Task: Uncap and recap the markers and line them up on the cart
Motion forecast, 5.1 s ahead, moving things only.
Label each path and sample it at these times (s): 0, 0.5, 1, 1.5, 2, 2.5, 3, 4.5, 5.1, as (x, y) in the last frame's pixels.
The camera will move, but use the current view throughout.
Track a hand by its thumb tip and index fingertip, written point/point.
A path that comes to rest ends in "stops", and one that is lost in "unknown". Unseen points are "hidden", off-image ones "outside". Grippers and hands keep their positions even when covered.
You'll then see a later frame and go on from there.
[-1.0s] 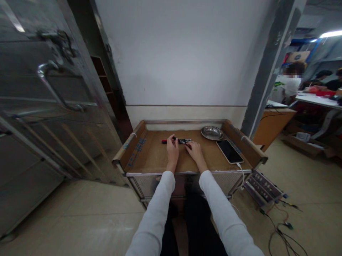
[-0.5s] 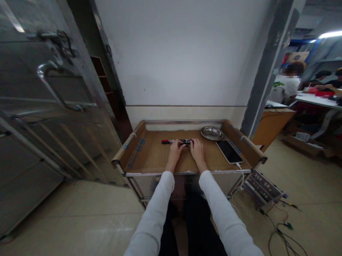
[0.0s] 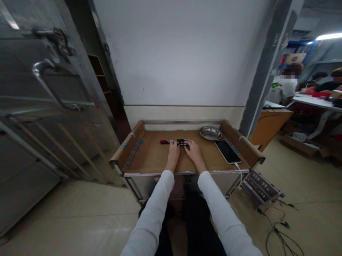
black-capped marker: (166, 143) (166, 143) (166, 143) (173, 142) (180, 141) (182, 142) (178, 145) (184, 146) (184, 146)
left hand: (178, 145)/(180, 144) (182, 147)/(183, 146) (173, 144)/(174, 142) (171, 145)/(172, 142) (182, 143)/(183, 141) (182, 142)/(179, 137) (172, 141)/(171, 139) (175, 145)/(176, 144) (166, 147)/(167, 146)

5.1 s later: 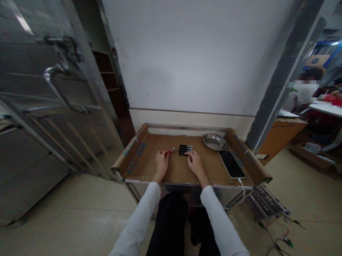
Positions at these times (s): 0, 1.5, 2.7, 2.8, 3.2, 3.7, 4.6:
red-capped marker: (170, 151) (185, 157) stops
left hand: (168, 154)/(169, 152) (181, 157)/(180, 157) (170, 154)/(167, 149) (170, 154)/(167, 148) (170, 154)/(167, 148) (170, 155)/(168, 149) (182, 161)/(181, 160)
right hand: (189, 157)/(184, 154) (186, 160)/(182, 159) (199, 159)/(198, 153) (198, 159)/(198, 153) (199, 159)/(198, 153) (199, 159)/(197, 154) (192, 162)/(191, 161)

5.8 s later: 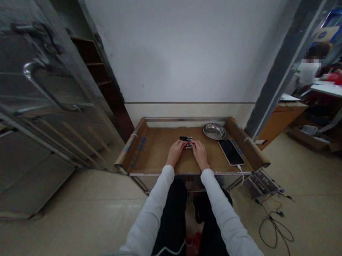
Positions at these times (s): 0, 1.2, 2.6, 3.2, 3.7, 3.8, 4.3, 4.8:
red-capped marker: (186, 144) (184, 147) (170, 143) stops
left hand: (185, 145)/(187, 143) (187, 150)/(187, 148) (174, 144)/(176, 142) (183, 148)/(185, 148) stops

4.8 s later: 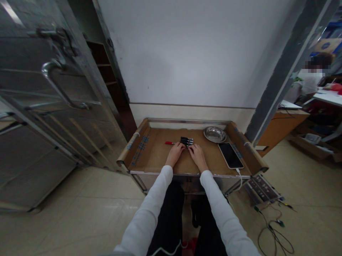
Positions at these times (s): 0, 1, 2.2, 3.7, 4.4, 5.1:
black-capped marker: (186, 146) (187, 149) hidden (171, 144) stops
right hand: (190, 149)/(188, 148) (194, 146)/(193, 145) (187, 150)/(185, 145) (192, 147)/(189, 147) (190, 148)/(186, 147) (196, 145)/(193, 143)

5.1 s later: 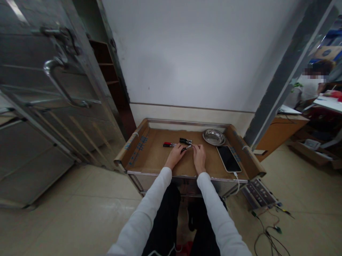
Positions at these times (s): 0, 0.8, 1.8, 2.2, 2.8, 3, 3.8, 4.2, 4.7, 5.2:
black-capped marker: (186, 148) hidden (169, 148) stops
black-capped marker: (185, 142) (185, 142) (185, 142) (185, 142) (186, 143) (187, 146) (187, 148) (185, 147) (170, 149) (169, 150)
right hand: (195, 147)/(192, 145) (190, 150)/(188, 144) (191, 150)/(189, 149) (190, 150)/(188, 150) (191, 148)/(189, 148) (193, 147)/(191, 146) (195, 147)/(192, 146) (191, 149)/(189, 140) (187, 148)/(184, 142) (189, 149)/(186, 145)

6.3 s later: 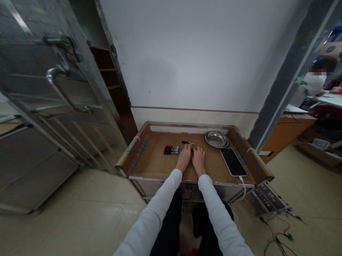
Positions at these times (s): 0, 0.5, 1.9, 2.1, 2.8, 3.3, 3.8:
black-capped marker: (188, 144) (193, 149) (169, 155) stops
left hand: (188, 150)/(192, 145) (191, 149)/(191, 146) (184, 157)/(186, 152) (188, 159)/(192, 154) (187, 160)/(192, 154) (187, 160)/(192, 155) (167, 156)/(168, 153)
right hand: (193, 152)/(192, 150) (198, 150)/(197, 150) (192, 158)/(193, 152) (192, 159)/(193, 152) (193, 159)/(192, 153) (193, 159)/(192, 153) (192, 169)/(190, 161)

